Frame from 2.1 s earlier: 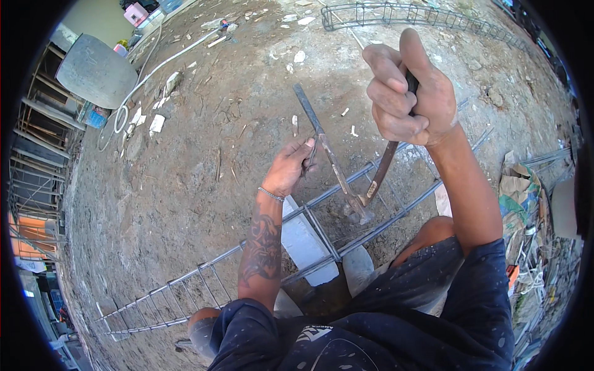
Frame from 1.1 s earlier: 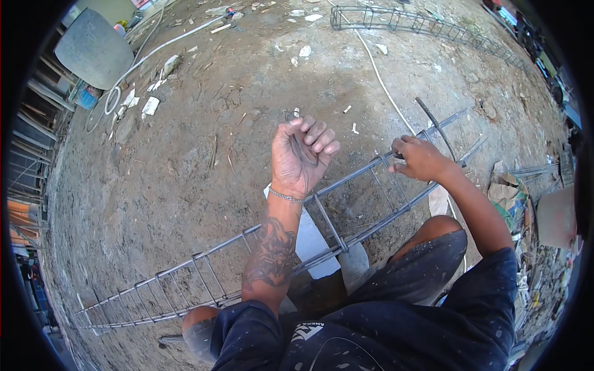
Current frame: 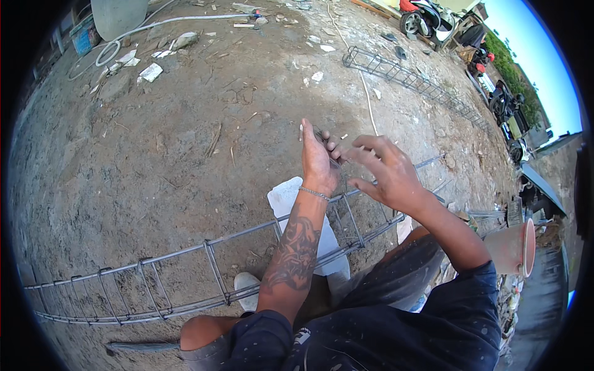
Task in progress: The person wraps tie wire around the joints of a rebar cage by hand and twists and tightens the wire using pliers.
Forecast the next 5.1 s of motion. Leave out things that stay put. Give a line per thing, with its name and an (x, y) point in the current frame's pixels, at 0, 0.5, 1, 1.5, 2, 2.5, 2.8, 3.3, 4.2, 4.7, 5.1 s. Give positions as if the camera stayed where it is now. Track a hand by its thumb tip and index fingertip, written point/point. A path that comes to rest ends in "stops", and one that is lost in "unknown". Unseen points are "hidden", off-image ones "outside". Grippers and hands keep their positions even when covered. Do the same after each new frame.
looped length of thin tie wire: (329, 147) (404, 159) (394, 177) (425, 196) (428, 202) (428, 221) (434, 223) (451, 230) (435, 178) (451, 196) (444, 186)
left hand: (303, 120)/(327, 136) (393, 177)/(379, 198) (395, 196)/(395, 213) (379, 193)/(356, 191) (375, 193)/(353, 191) (387, 191)/(364, 189) (380, 191)/(362, 184) (388, 214)/(370, 229) (416, 208)/(399, 205) (415, 199)/(402, 198) (413, 197)/(396, 197)
right hand: (361, 164)/(366, 152) (429, 116)/(420, 119) (398, 149)/(388, 149) (407, 153)/(397, 151) (410, 159)/(401, 157) (407, 198)/(406, 199) (415, 194)/(413, 195) (437, 202)/(435, 201) (430, 181)/(428, 178) (424, 193)/(426, 192) (421, 188)/(422, 187)

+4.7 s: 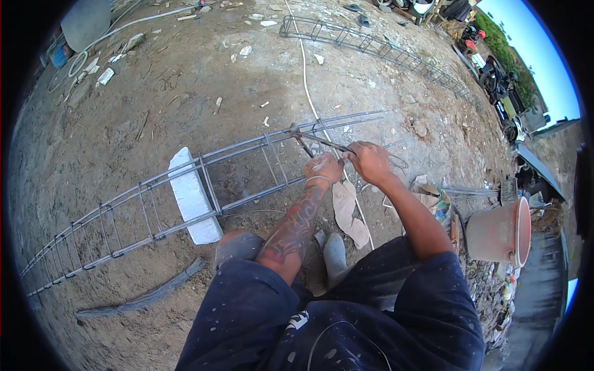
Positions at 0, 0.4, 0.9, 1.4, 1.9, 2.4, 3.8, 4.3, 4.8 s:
long steel tying pliers: (314, 142) (309, 148) (353, 76) (239, 97) (217, 160) (219, 172) (215, 166) stops
looped length of thin tie wire: (390, 158) (379, 145) (385, 123) (319, 142) (301, 158) (296, 155) (324, 173) stops
left hand: (343, 163)/(329, 163) (340, 162)/(322, 163) (326, 165)/(313, 170) (334, 163)/(322, 159) (336, 162)/(325, 162) (334, 164)/(323, 167) (325, 166)/(311, 167) (322, 162)/(310, 149) (324, 156)/(316, 145)
right hand: (347, 154)/(354, 153) (342, 148)/(347, 147) (376, 120)/(371, 120) (270, 131)/(274, 126) (244, 173)/(254, 165) (243, 177)/(252, 167) (323, 170)/(319, 171) (320, 168)/(316, 169) (322, 165)/(317, 166)

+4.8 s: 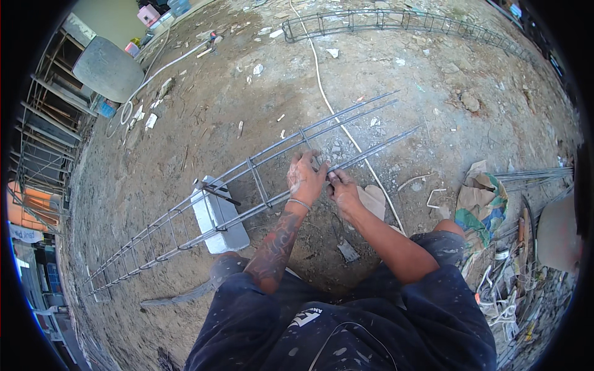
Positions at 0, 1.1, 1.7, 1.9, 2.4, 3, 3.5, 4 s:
looped length of thin tie wire: (329, 178) (325, 176) (320, 177) (322, 176) (323, 174) (329, 178) (331, 154) (300, 165)
left hand: (326, 164)/(316, 154) (321, 172)/(323, 173) (323, 179)/(309, 177) (322, 179)/(309, 182) (318, 167)/(318, 169) (322, 176)/(320, 170) (328, 187)/(325, 177) (322, 173)/(316, 171)
right hand: (329, 173)/(325, 175) (323, 179)/(326, 178) (322, 174)/(328, 181) (323, 171)/(329, 177) (324, 172)/(327, 177) (331, 176)/(332, 181) (349, 139)/(336, 147) (305, 168)/(298, 163)

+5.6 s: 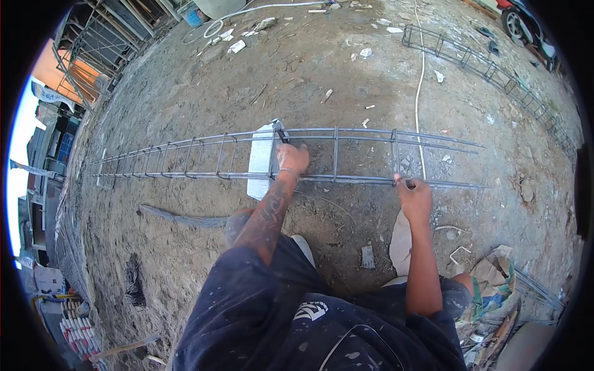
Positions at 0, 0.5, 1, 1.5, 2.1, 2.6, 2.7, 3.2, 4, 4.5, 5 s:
long steel tying pliers: (284, 139) (278, 116) (456, 195) (433, 227) (423, 216) (430, 205) (436, 204) (437, 206) (455, 220) (452, 219) (446, 214)
looped length of thin tie wire: (403, 184) (434, 196) (425, 203) (382, 207) (392, 213) (421, 188) (429, 187) (422, 197) (433, 203) (438, 225) (434, 225)
left hand: (301, 144)/(288, 149) (275, 117)/(271, 118) (455, 171)/(449, 178) (404, 188)/(399, 189) (409, 192)/(407, 190) (435, 200)/(443, 169) (439, 217)/(449, 195) (449, 212)/(445, 200) (454, 235)/(456, 220) (467, 221)/(466, 220) (455, 220)/(456, 218)
right hand: (400, 179)/(407, 190) (435, 187)/(435, 194) (423, 204)/(438, 182) (437, 244)/(439, 236) (438, 223)/(435, 223) (436, 218)/(442, 210) (438, 221)/(446, 211) (441, 241)/(450, 245) (469, 237)/(481, 214) (466, 235)/(477, 236) (465, 239)/(477, 234)

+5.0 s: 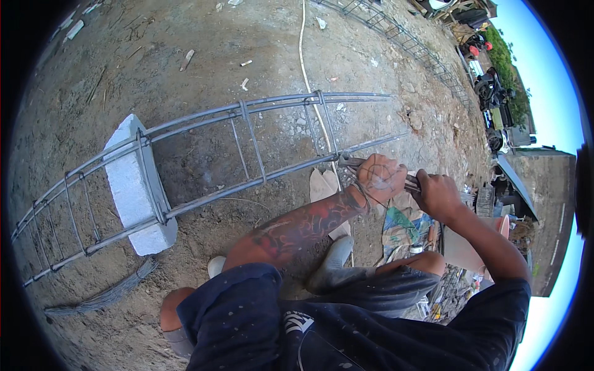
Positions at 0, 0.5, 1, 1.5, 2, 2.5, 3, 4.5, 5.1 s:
long steel tying pliers: (390, 176) (373, 203) (368, 203) (385, 194) (390, 184) (396, 186) (407, 199) (405, 140) (388, 121)
looped length of thin tie wire: (373, 187) (338, 200) (361, 195) (359, 152) (366, 181) (340, 187) (365, 164) (334, 66) (337, 86)
left hand: (396, 178)/(396, 175) (384, 209)/(382, 207) (374, 213)/(371, 207) (392, 199)/(390, 195) (403, 190)/(399, 184) (404, 196)/(405, 185) (376, 178)/(377, 155) (329, 77)/(323, 55) (338, 70)/(327, 95)
right hand: (413, 193)/(422, 185) (378, 230)/(386, 233) (373, 235)/(382, 228) (406, 221)/(422, 211) (419, 195)/(430, 186) (422, 205)/(434, 191) (414, 229)/(417, 238) (441, 184)/(448, 200) (399, 145)/(408, 152)

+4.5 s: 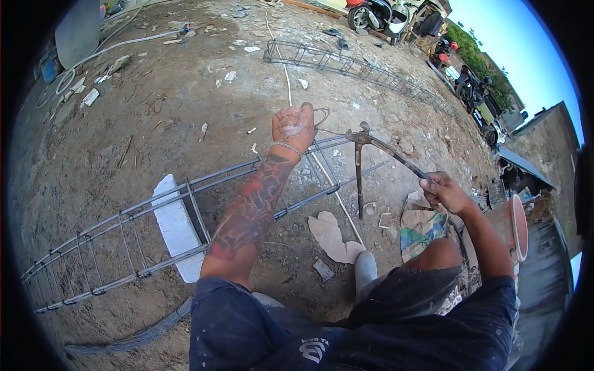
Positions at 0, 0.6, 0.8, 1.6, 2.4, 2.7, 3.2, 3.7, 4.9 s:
long steel tying pliers: (379, 158) (372, 152) (366, 153) (377, 164) stops
looped length of thin tie wire: (316, 121) (320, 135) (315, 134) (283, 108) (364, 128) (359, 149) (327, 163) (312, 158) (305, 156)
left hand: (314, 130)/(306, 114) (318, 122)/(316, 144) (311, 120)/(311, 139) (268, 91)/(282, 95) (378, 139)/(375, 157) (367, 167)/(352, 174) (300, 147)/(292, 149) (306, 143)/(298, 144) (301, 146)/(290, 150)
right hand: (421, 181)/(432, 192) (387, 169)/(397, 172) (376, 173)/(389, 167) (368, 115)/(354, 117) (347, 75)/(338, 82) (347, 117)/(337, 122) (322, 154)/(319, 160) (313, 162)/(311, 166) (301, 145)/(306, 169)

